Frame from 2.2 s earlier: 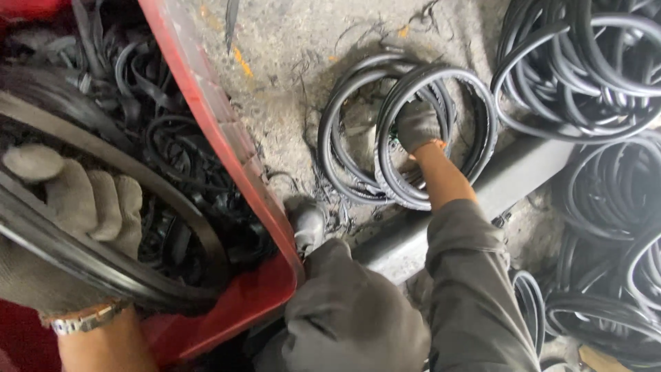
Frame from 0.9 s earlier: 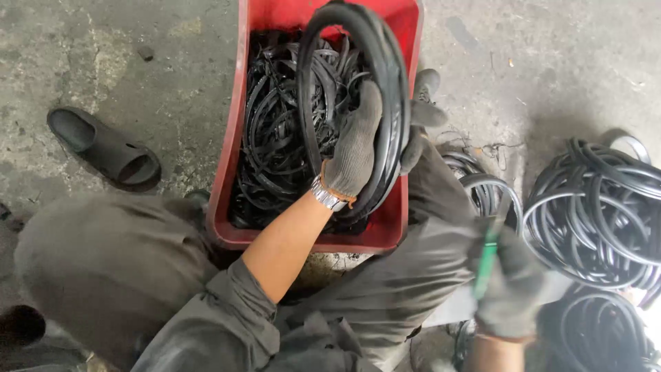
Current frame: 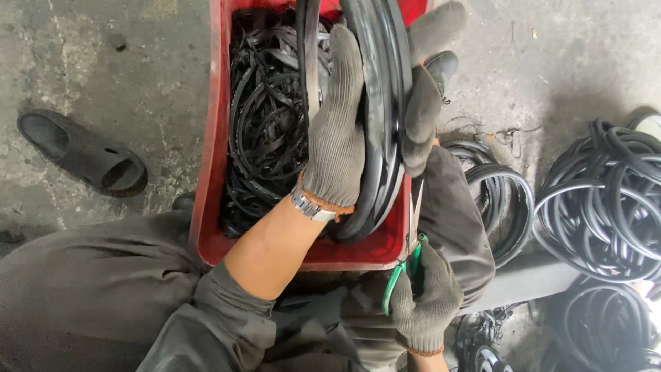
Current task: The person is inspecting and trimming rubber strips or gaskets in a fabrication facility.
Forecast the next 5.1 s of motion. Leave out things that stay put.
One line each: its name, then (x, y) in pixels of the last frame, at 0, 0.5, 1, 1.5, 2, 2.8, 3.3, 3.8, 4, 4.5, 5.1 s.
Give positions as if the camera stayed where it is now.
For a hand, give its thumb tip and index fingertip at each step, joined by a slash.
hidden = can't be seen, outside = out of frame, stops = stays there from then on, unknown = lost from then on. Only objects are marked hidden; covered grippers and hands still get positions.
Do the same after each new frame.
green-handled scissors: (410, 248) (374, 228) (374, 222) (380, 219) (394, 237) (381, 230) (380, 221) (377, 209) (381, 198) (409, 199) (392, 215)
black rubber gasket ring: (353, 103) (336, 118) (343, 125) (341, 126) (344, 124) (344, 125) (343, 126) (340, 122) (342, 124) stops
left hand: (332, 37)/(436, 32) (334, 88)/(391, 86) (340, 95)/(396, 91) (337, 95)/(389, 88) (346, 97)/(401, 101) (350, 99)/(403, 103) (353, 100)/(402, 105) (341, 97)/(392, 101) (345, 100)/(399, 107) (351, 99)/(404, 111) (361, 100)/(404, 114)
right hand: (401, 268)/(423, 238) (359, 244)/(391, 227) (361, 235)/(391, 220) (370, 231)/(391, 218) (394, 254)/(405, 239) (373, 246)/(395, 231) (372, 234)/(395, 222) (368, 223)/(390, 209) (371, 213)/(393, 199) (416, 203)/(396, 209) (382, 231)/(402, 215)

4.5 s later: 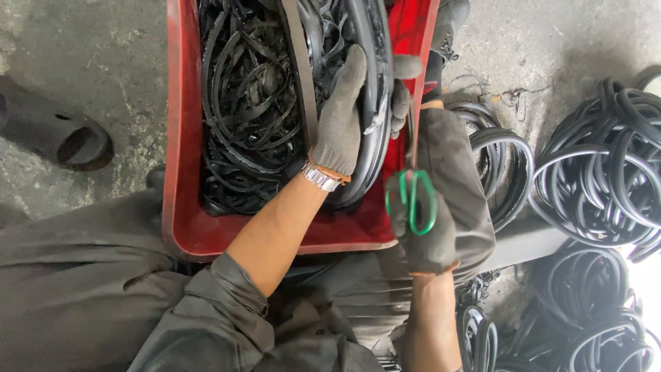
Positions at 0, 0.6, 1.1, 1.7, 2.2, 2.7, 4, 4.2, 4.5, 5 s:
green-handled scissors: (411, 174) (393, 194) (395, 181) (383, 203) (383, 184) (387, 152) (380, 187) (382, 195) (365, 218) (370, 218)
black rubber gasket ring: (341, 88) (342, 85) (341, 86) (341, 89) (336, 83) (328, 55) (330, 73) (323, 69) (325, 64) (327, 77)
left hand: (349, 53)/(415, 70) (363, 55)/(415, 74) (363, 57)/(410, 72) (362, 59)/(414, 76) (352, 54)/(406, 73) (355, 63)/(405, 83) (312, 3)/(386, 27) outside (310, 6)/outside (325, 20)/outside
right hand: (420, 179)/(396, 185) (382, 212)/(405, 194) (386, 199)/(407, 181) (372, 219)/(392, 207) (370, 198)/(399, 186) (374, 172)/(407, 152) (380, 201)/(372, 194) (383, 212)/(386, 199) (358, 239)/(382, 218) (384, 239)/(373, 226)

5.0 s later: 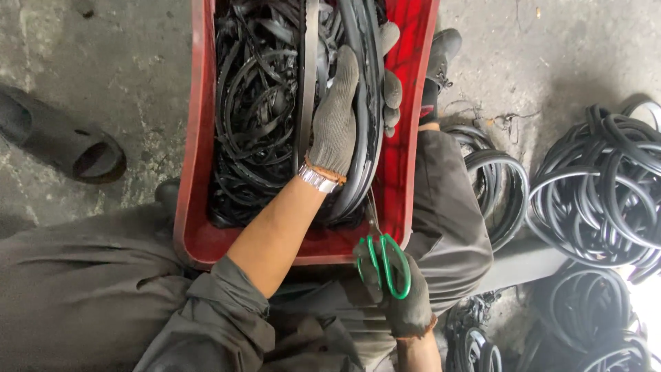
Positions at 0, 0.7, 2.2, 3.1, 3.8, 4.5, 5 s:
green-handled scissors: (377, 236) (358, 222) (375, 218) (377, 193) outside outside (386, 199)
black rubber gasket ring: (341, 103) (342, 107) (342, 110) (339, 108) (331, 131) (331, 139) (333, 129)
left hand: (342, 56)/(393, 34) (343, 55)/(385, 38) (344, 64)/(392, 47) (344, 63)/(393, 54) (329, 58)/(376, 58) (329, 55)/(382, 65) (314, 18)/(358, 3)
right hand: (391, 256)/(380, 243) (341, 239)/(377, 222) (366, 235)/(391, 219) (366, 211)/(393, 195) outside outside (386, 215)/(365, 210)

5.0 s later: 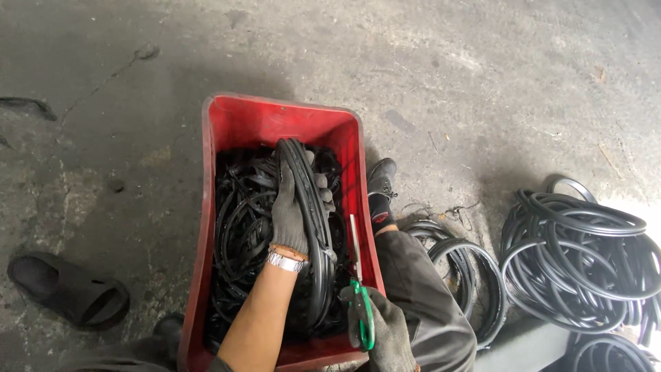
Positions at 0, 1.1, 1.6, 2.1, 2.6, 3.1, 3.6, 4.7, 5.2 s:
green-handled scissors: (359, 282) hidden (386, 24) (369, 167) (425, 27) (352, 291) (347, 322) (344, 297) (335, 241)
black rubber gasket ring: (307, 232) (294, 215) (292, 213) (293, 209) (300, 219) (298, 207) (297, 201) (298, 206) (297, 197)
left hand: (284, 170)/(310, 158) (294, 181)/(323, 173) (292, 179)/(322, 171) (287, 175)/(317, 166) (300, 180)/(323, 172) (293, 181)/(322, 167) (299, 179)/(328, 167) (294, 175)/(322, 168) (299, 182)/(329, 172)

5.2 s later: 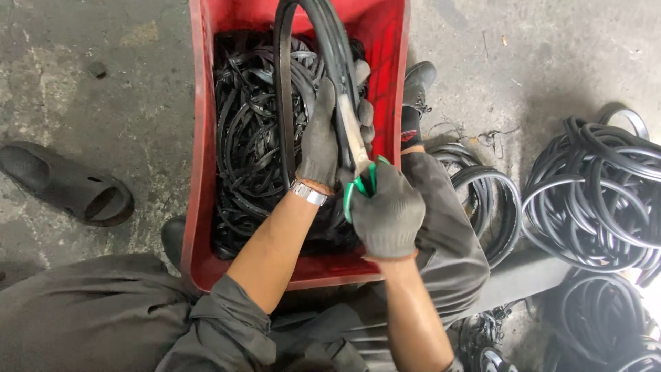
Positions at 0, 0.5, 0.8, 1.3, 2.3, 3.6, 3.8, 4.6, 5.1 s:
green-handled scissors: (362, 166) (362, 163) (424, 161) (360, 172) (352, 228) (360, 233) (362, 230) (360, 201) (381, 223)
black rubber gasket ring: (318, 103) (316, 119) (311, 117) (317, 119) (316, 129) stops
left hand: (323, 82)/(364, 71) (319, 76)/(359, 67) (309, 67)/(353, 59) (316, 79)/(361, 66) (311, 77)/(353, 88) (315, 82)/(364, 77) (320, 82)/(368, 77) (325, 92)/(365, 84) (324, 89)/(370, 103)
right hand: (350, 175)/(371, 180) (379, 150)/(391, 155) (402, 151)/(408, 152) (345, 179)/(360, 187) (336, 246)/(365, 222) (351, 250)/(370, 234) (353, 246)/(374, 232) (353, 220)/(372, 208) (370, 243)/(368, 227)

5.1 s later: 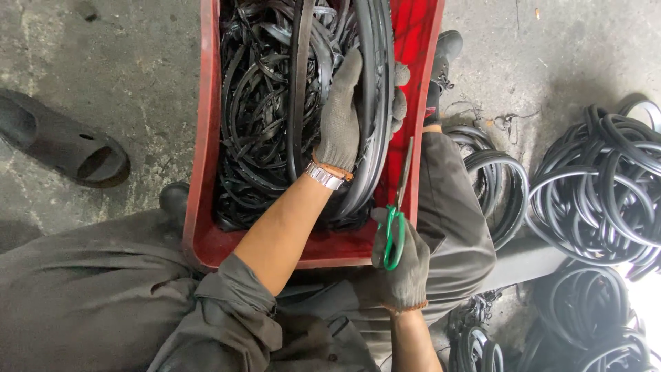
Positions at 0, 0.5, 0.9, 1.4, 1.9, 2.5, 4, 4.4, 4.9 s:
green-handled scissors: (398, 209) (384, 215) (390, 203) (383, 213) (379, 211) (379, 189) (395, 217) (393, 227) (394, 229)
black rubber gasket ring: (341, 101) (343, 100) (343, 100) (341, 103) (342, 103) (344, 84) (357, 111) (354, 105) (349, 101)
left hand: (352, 52)/(403, 74) (350, 42)/(411, 35) (361, 49)/(414, 46) (353, 48)/(404, 38) (355, 46)/(405, 41) (347, 52)/(384, 75) (353, 38)/(405, 47) (356, 50)/(410, 45) (360, 49)/(412, 47)
right hand: (384, 229)/(383, 212) (372, 234)/(399, 218) (379, 221)/(405, 206) (374, 232)/(398, 217) (367, 226)/(394, 214) (375, 204)/(397, 203) (386, 233)/(401, 221) (381, 249)/(406, 228) (392, 245)/(399, 228)

